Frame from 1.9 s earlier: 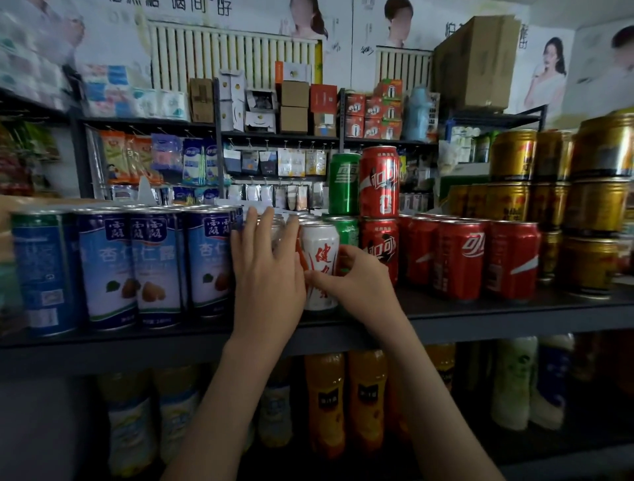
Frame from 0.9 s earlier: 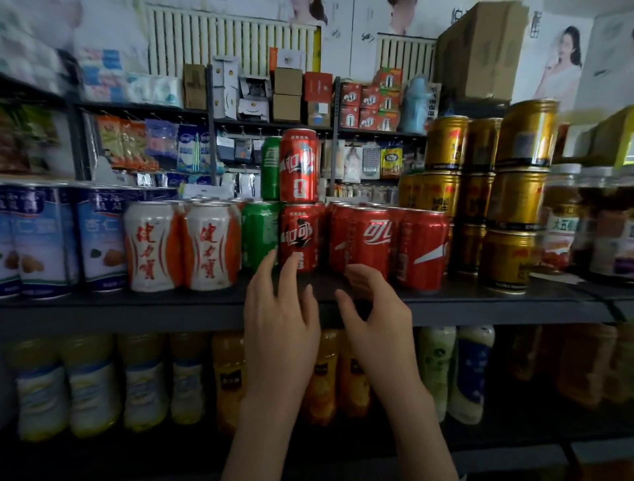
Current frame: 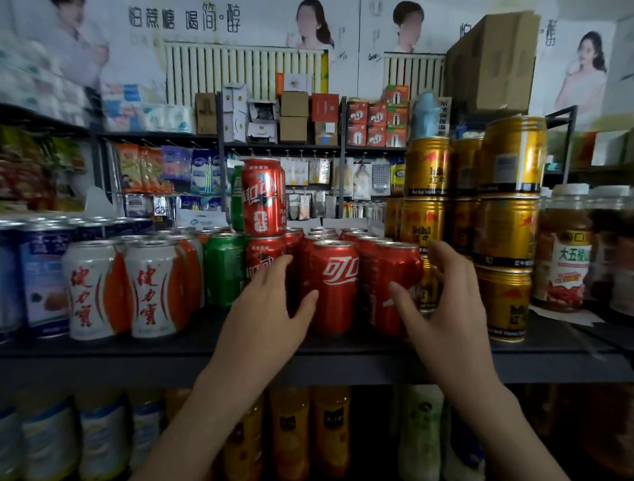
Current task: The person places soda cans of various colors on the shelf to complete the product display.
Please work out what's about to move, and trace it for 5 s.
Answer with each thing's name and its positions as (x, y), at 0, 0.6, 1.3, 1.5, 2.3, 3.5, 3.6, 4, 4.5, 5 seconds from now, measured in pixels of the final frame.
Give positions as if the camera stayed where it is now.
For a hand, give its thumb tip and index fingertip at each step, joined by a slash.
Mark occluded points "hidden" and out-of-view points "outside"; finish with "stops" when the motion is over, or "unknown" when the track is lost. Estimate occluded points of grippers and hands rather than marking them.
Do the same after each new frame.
red Coca-Cola can with football print: (263, 196) (262, 197) (263, 186) (260, 226) (278, 287) stops
green Sprite can: (238, 198) (238, 198) (238, 198) (238, 198) (238, 198) (238, 198) (238, 198) (245, 197) (248, 194) (228, 177)
left hand: (321, 285)/(296, 242) (223, 239)/(208, 196) (209, 232)/(204, 199) (201, 252)/(188, 232) (217, 253)/(218, 222) (235, 244)/(246, 234) (235, 242)/(249, 233) (241, 242)/(237, 237) (240, 241)/(251, 229) (187, 223)/(201, 214)
right hand: (389, 285)/(425, 237) (235, 172)/(285, 154) (241, 166)/(262, 158) (234, 204)/(255, 189) (258, 269)/(279, 247) (266, 241)/(277, 241) (257, 234)/(276, 238) (230, 173)/(267, 180) (233, 176)/(252, 182) (220, 149)/(231, 160)

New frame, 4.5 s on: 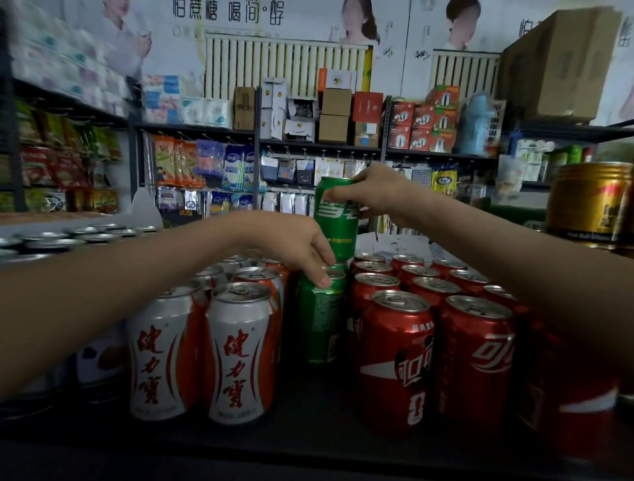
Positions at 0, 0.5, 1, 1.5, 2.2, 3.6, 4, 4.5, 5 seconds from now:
green Sprite can: (337, 219) (344, 209) (315, 334) (326, 357) (336, 353) stops
left hand: (332, 283)/(336, 262) (294, 274)/(291, 249) (278, 341)/(280, 276) (275, 353)/(271, 293) (577, 478)/(534, 398) outside outside outside outside
right hand: (321, 196)/(338, 202) (337, 171)/(343, 184) (294, 299)/(316, 275) (302, 325)/(344, 304) (602, 466)/(584, 424) outside outside outside outside

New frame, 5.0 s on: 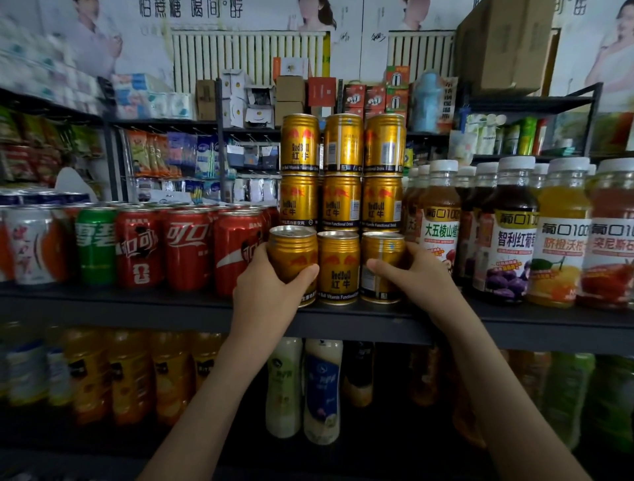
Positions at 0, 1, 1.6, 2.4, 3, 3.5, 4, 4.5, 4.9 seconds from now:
gold Red Bull can: (300, 143) (300, 143) (301, 141) (288, 132) (297, 195) (298, 201) stops
gold Red Bull can: (384, 144) (384, 144) (382, 139) (400, 148) (391, 200) stops
gold Red Bull can: (343, 143) (343, 143) (343, 143) (343, 143) (343, 143) (343, 143) (344, 143) (348, 126) (345, 166)
left hand: (317, 261)/(286, 242) (315, 183)/(288, 144) (317, 140)/(274, 131) (310, 137)/(292, 130) (317, 202)/(294, 160) (319, 204)/(291, 169) (321, 164)/(310, 147) (322, 186)/(318, 173) (320, 199)/(313, 157)
right hand: (367, 261)/(381, 244) (390, 188)/(414, 152) (368, 130)/(407, 103) (388, 137)/(408, 116) (376, 189)/(402, 156) (374, 196)/(393, 165) (338, 117)/(355, 120) (334, 116)/(347, 113) (329, 153)/(342, 154)

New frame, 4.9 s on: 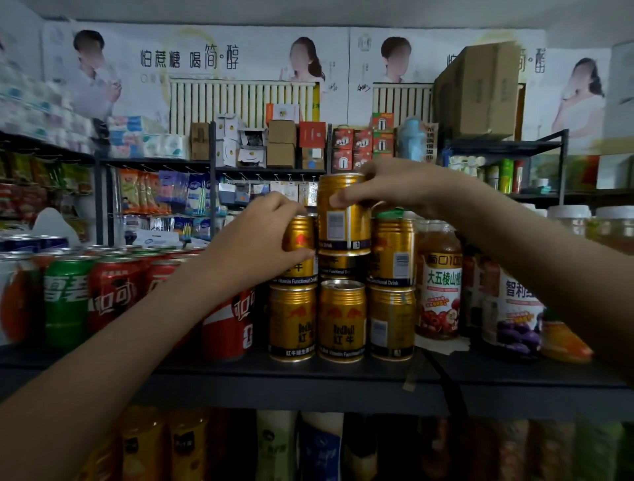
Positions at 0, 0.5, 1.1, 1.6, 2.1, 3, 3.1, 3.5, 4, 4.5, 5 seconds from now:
gold Red Bull can: (293, 321) (293, 321) (293, 321) (293, 321) (293, 321) (297, 309) stops
gold Red Bull can: (344, 213) (342, 251) stops
left hand: (319, 249)/(310, 205) (318, 274)/(307, 197) (318, 267)/(307, 198) (316, 229)/(288, 205) (311, 274)/(281, 226) (359, 335)/(273, 280) (360, 335)/(274, 279) (359, 335)/(274, 278) (351, 332)/(274, 277) (349, 330)/(269, 274) (349, 337)/(268, 273)
right hand: (328, 202)/(341, 202) (326, 240)/(350, 225) (332, 213)/(330, 210) (330, 205)/(338, 225) (383, 226)/(405, 186) (371, 336)/(392, 298) (378, 338)/(392, 301) (370, 334)/(393, 302) (372, 337)/(397, 308) (364, 334)/(402, 311) (368, 341)/(402, 310)

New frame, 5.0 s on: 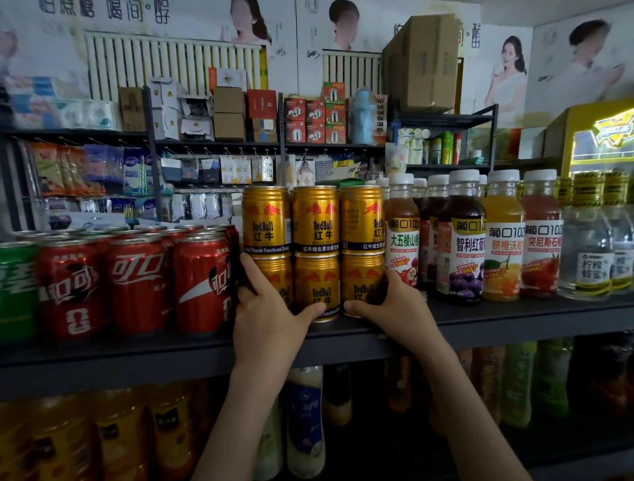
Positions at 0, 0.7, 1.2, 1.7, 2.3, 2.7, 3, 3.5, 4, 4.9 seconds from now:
red Coca-Cola can with football print: (72, 290) (72, 290) (72, 290) (72, 290) (76, 294) (66, 292) (82, 292) (82, 297) stops
red Coca-Cola can with football print: (204, 285) (204, 285) (204, 285) (204, 285) (204, 285) (204, 285) (204, 285) (202, 286) (190, 291) (196, 286)
gold Red Bull can: (272, 278) (276, 283) (268, 290) stops
left hand: (326, 300)/(242, 247) (318, 298)/(252, 253) (128, 348)/(111, 294) outside/(9, 218) (76, 236)/(89, 241) (59, 237)/(91, 232) (75, 247)/(97, 244) (95, 240)/(130, 233) (125, 248)/(159, 233) (82, 213)/(106, 213)
right hand: (343, 302)/(370, 272) (346, 298)/(373, 266) (257, 318)/(275, 253) (146, 251)/(151, 214) (103, 265)/(118, 227) (92, 250)/(121, 235) (82, 246)/(132, 242) (178, 252)/(166, 235) (142, 248)/(178, 241) (154, 198)/(162, 198)

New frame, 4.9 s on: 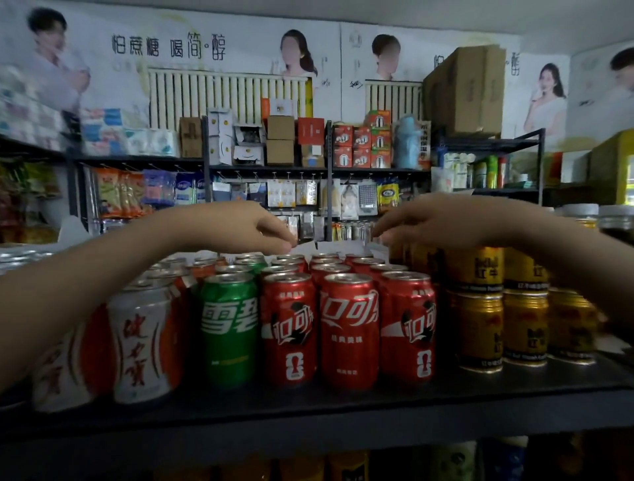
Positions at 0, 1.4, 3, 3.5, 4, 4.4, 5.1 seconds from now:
red Coca-Cola can with football print: (408, 328) (408, 328) (408, 328) (408, 328) (408, 326) (407, 326) (384, 336)
left hand: (298, 246)/(305, 245) (300, 280)/(297, 273) (326, 261)/(320, 266) (339, 285)/(341, 275) (343, 279)/(352, 274) (355, 282)/(358, 270) (130, 290)/(159, 276)
right hand: (377, 231)/(363, 230) (340, 280)/(320, 275) (382, 274)/(370, 269) (381, 281)/(369, 270) (395, 268)/(372, 268) (410, 296)/(385, 286) (212, 278)/(208, 257)

